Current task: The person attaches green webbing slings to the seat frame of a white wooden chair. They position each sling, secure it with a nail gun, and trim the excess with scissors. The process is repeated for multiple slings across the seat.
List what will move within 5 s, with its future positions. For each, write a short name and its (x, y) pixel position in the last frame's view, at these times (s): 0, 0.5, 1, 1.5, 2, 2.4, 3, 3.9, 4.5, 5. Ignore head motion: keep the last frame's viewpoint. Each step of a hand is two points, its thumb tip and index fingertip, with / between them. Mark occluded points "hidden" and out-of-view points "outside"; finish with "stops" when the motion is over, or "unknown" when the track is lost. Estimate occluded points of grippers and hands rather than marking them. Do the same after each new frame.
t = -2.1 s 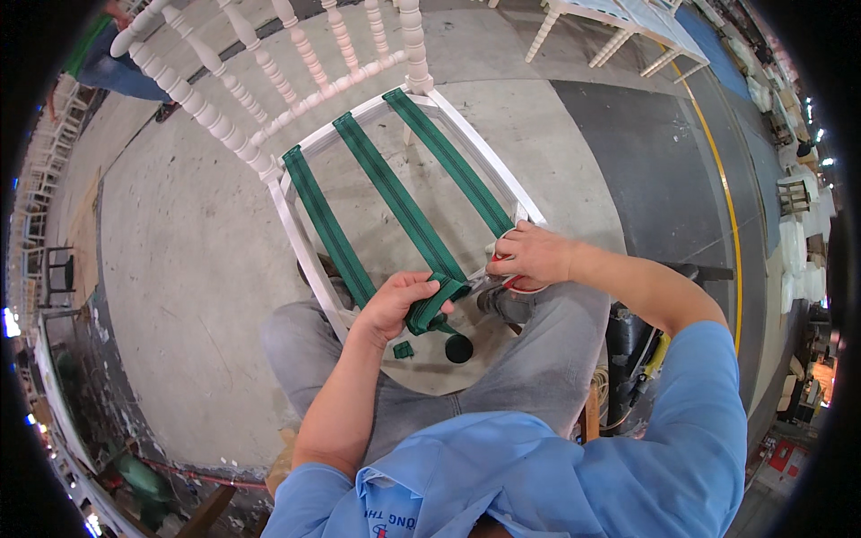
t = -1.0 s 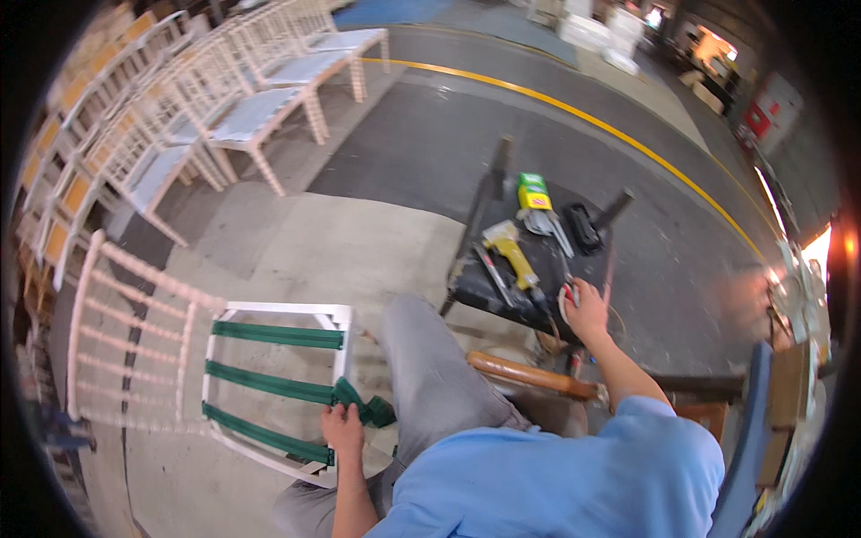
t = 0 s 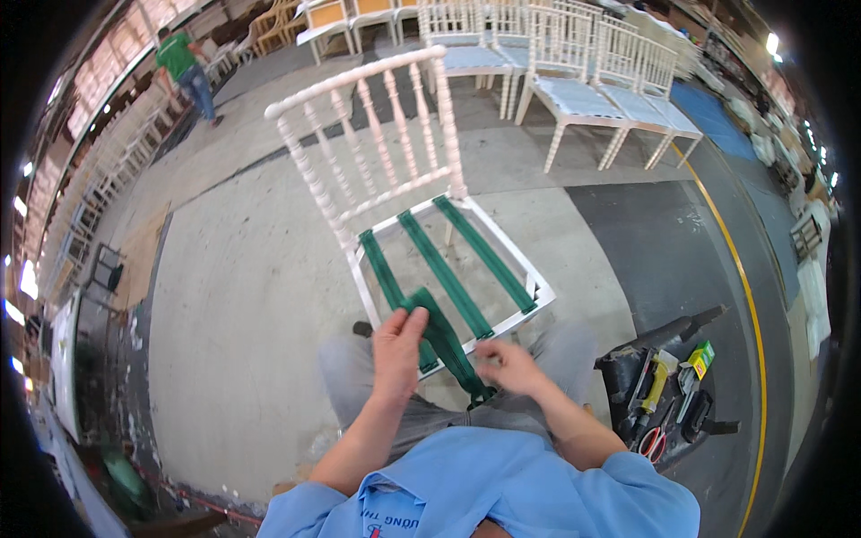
yellow pneumatic nail gun: (654, 383) (654, 383) (654, 383) (654, 383) hidden hidden hidden (663, 367) (418, 223) (401, 228)
long green webbing strip with coiled end: (444, 343) (449, 341) (443, 343) (435, 304) (424, 283) (424, 284) (426, 296) (424, 295) stops
left hand: (422, 312)/(426, 316) (443, 343)/(447, 341) (441, 345)/(440, 339) (422, 287)/(417, 282) (390, 255)/(386, 247) (397, 251)/(386, 234) (392, 252)/(380, 234) (393, 247)/(381, 228) stops
right hand: (477, 369)/(471, 350) (460, 342)/(455, 322) (456, 336)/(452, 325) (436, 284)/(434, 277) (400, 231)/(401, 229) (389, 227)/(392, 225) (489, 247)/(488, 247) (658, 375)/(668, 357) (413, 221)/(419, 225) (391, 225)/(401, 231)

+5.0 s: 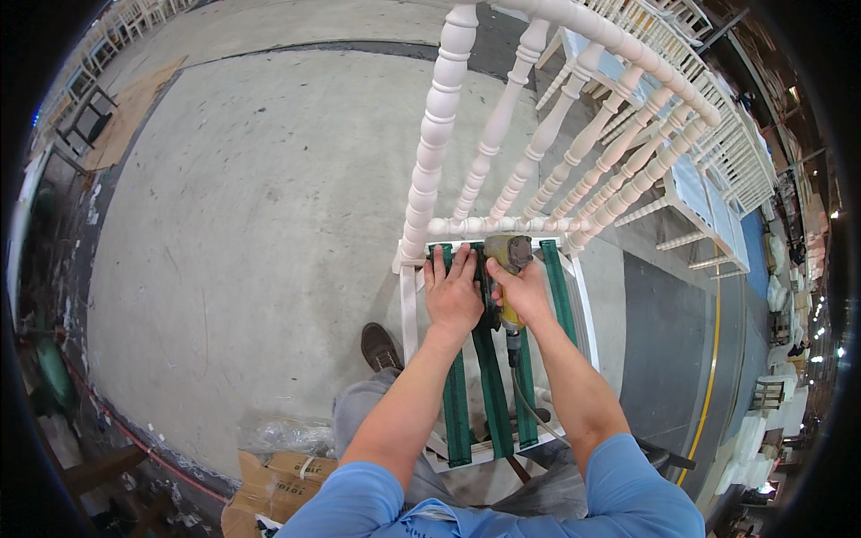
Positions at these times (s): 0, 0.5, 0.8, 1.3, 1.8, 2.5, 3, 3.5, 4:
yellow pneumatic nail gun: (506, 280) (502, 278) (498, 277) (496, 277) (516, 296) (657, 502) (623, 467) (588, 452) (575, 446)
long green webbing strip with coiled end: (488, 366) (488, 366) (488, 365) (488, 364) (485, 366) (540, 390) stops
left hand: (475, 283)/(472, 250) (471, 281)/(471, 251) (469, 283)/(467, 261) (470, 281)/(466, 274) (473, 276)/(468, 269) (609, 513)/(618, 481) (599, 476)/(612, 443) (564, 471)/(579, 434) (552, 464)/(563, 429)
right hand: (487, 258)/(492, 267) (483, 260)/(490, 276) (480, 260)/(487, 276) (481, 263)/(486, 272) (510, 267)/(509, 272) (678, 465)/(656, 446) (626, 510)/(624, 510) (608, 532)/(606, 533) outside

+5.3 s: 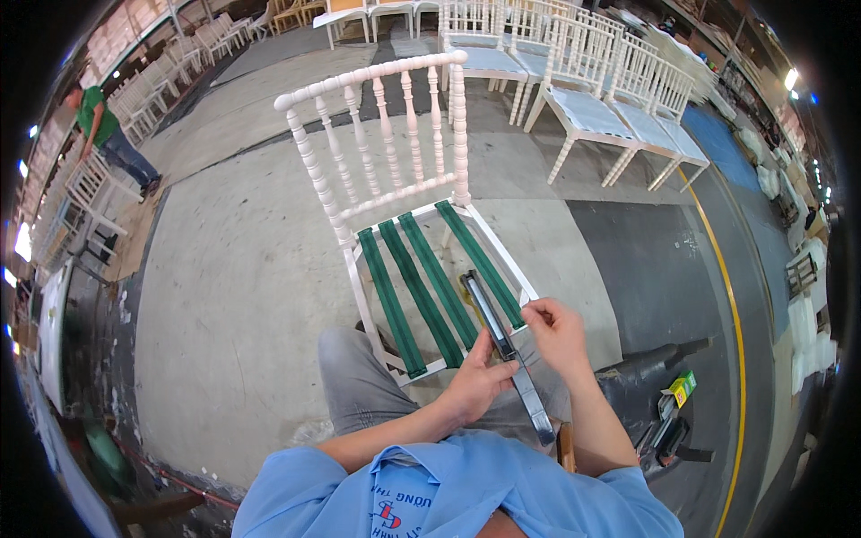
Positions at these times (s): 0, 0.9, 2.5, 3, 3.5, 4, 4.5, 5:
yellow pneumatic nail gun: (492, 327) (489, 297) (411, 235) (409, 233) (407, 233) (644, 305) (637, 412) (639, 408)
long green webbing strip with coiled end: (422, 296) (422, 296) (432, 305) (431, 300) (434, 300) (427, 304) (429, 331) (434, 358)
left hand: (515, 361)/(507, 324) (490, 327)/(486, 318) (429, 301)/(440, 299) (431, 296)/(442, 295) (434, 296)/(445, 295) (424, 286)/(434, 286) (431, 332)/(440, 337) (441, 363)/(453, 367)
right hand: (518, 315)/(519, 315) (501, 279)/(492, 294) (394, 227)/(403, 232) (393, 227)/(401, 232) (392, 227)/(399, 231) (641, 277)/(647, 283) (655, 386)/(644, 393) (664, 395)/(668, 395)

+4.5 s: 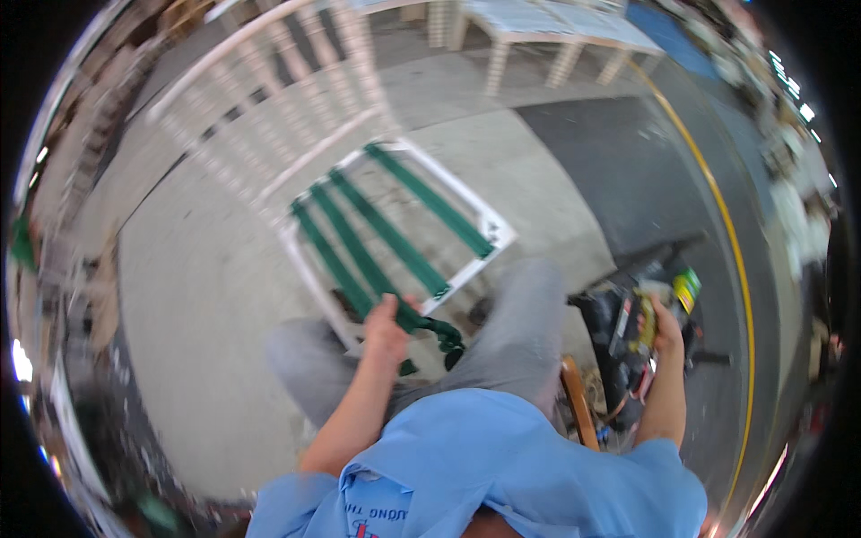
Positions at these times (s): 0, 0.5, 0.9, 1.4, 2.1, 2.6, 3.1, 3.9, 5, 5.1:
long green webbing strip with coiled end: (386, 292) (402, 316) (387, 314) (395, 305) (407, 291) (409, 304) (379, 293) (388, 277) (391, 316) (390, 310)
left hand: (389, 292)/(401, 294) (411, 320)/(426, 320) (401, 307)/(417, 308) (407, 297)/(421, 296) (418, 302)/(432, 306) (418, 327)/(413, 331) (403, 305)/(384, 270) (412, 304)/(396, 281) (384, 315)/(395, 304) (384, 304)/(395, 294)
right hand: (651, 291)/(640, 301) (663, 299)/(666, 298) (566, 249)/(564, 231) (181, 50)/(220, 28) (420, 280)/(432, 287) (403, 322)/(410, 319) (411, 307)/(412, 308) (408, 260)/(386, 266) (416, 290)/(401, 298) (416, 290)/(401, 298)

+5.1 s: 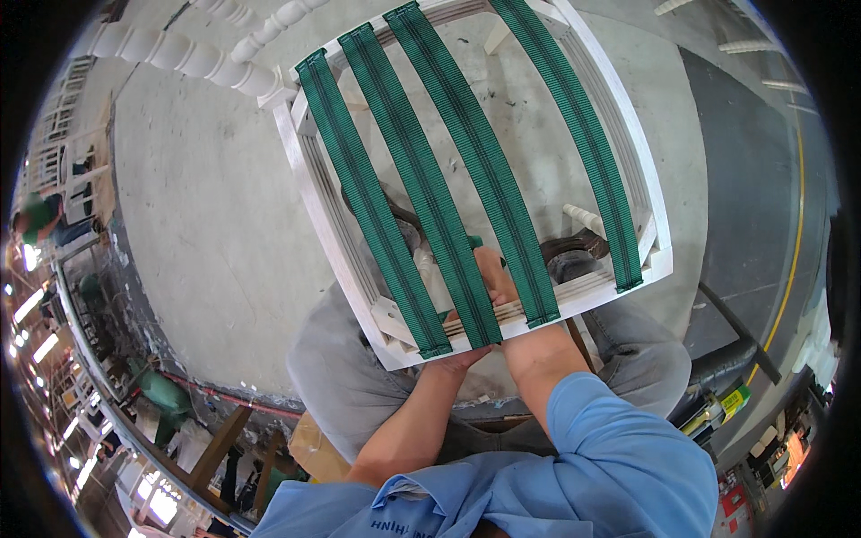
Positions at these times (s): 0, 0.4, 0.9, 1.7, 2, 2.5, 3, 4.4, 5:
yellow pneumatic nail gun: (700, 421) (700, 421) (685, 429) (681, 440) (540, 408) (515, 403) (515, 430) (511, 429) (480, 465)
long green webbing strip with coiled end: (457, 269) (476, 268) (450, 250) (497, 255) (504, 258) (508, 264) (506, 261) (476, 319) (471, 315)
left hand: (460, 296)/(481, 288) (461, 270)/(481, 273) (480, 246)/(484, 254) (480, 251)/(489, 252) (484, 252)/(492, 252) (484, 252)/(500, 249) (496, 255)/(512, 262) (471, 265)/(493, 277) (471, 266)/(490, 275)
right hand: (498, 241)/(474, 242) (500, 251)/(479, 257) (699, 406)/(702, 400) (676, 432)/(685, 412) (515, 391)/(529, 367) (493, 380)/(514, 370) (503, 395)/(519, 380) (500, 361)/(527, 349) (487, 381)/(508, 360)

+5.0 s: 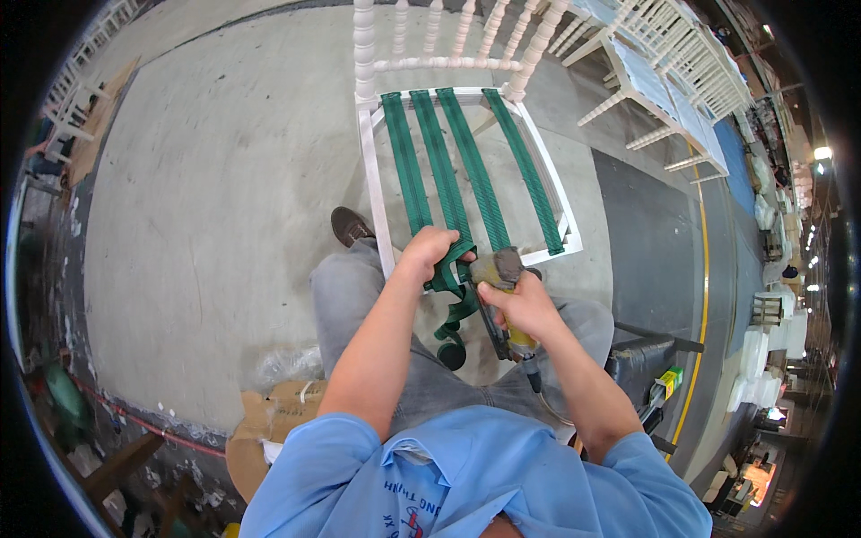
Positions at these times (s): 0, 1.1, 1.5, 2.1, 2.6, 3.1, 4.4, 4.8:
red-handled scissors: (618, 435) (618, 435) (616, 433) (609, 351) (514, 274) (507, 275) (638, 448) (638, 448)
yellow pneumatic nail gun: (504, 299) (638, 393) stops
long green webbing strip with coiled end: (453, 274) (440, 287) (441, 282) (449, 283) (449, 279) (446, 278) (531, 330) (456, 339)
left hand: (459, 232)/(468, 244) (442, 297)/(435, 271) (445, 284)/(434, 268) (444, 257)/(454, 258) (449, 260)/(458, 256) (440, 255)/(450, 246) (509, 358)/(525, 334) (462, 291)/(470, 272)
right hand: (482, 286)/(489, 288) (639, 378)/(627, 385) (602, 435)/(617, 435) (587, 363)/(602, 336) (512, 291)/(501, 267) (506, 286)/(499, 266) (538, 336)/(523, 334) (472, 400)/(466, 394)

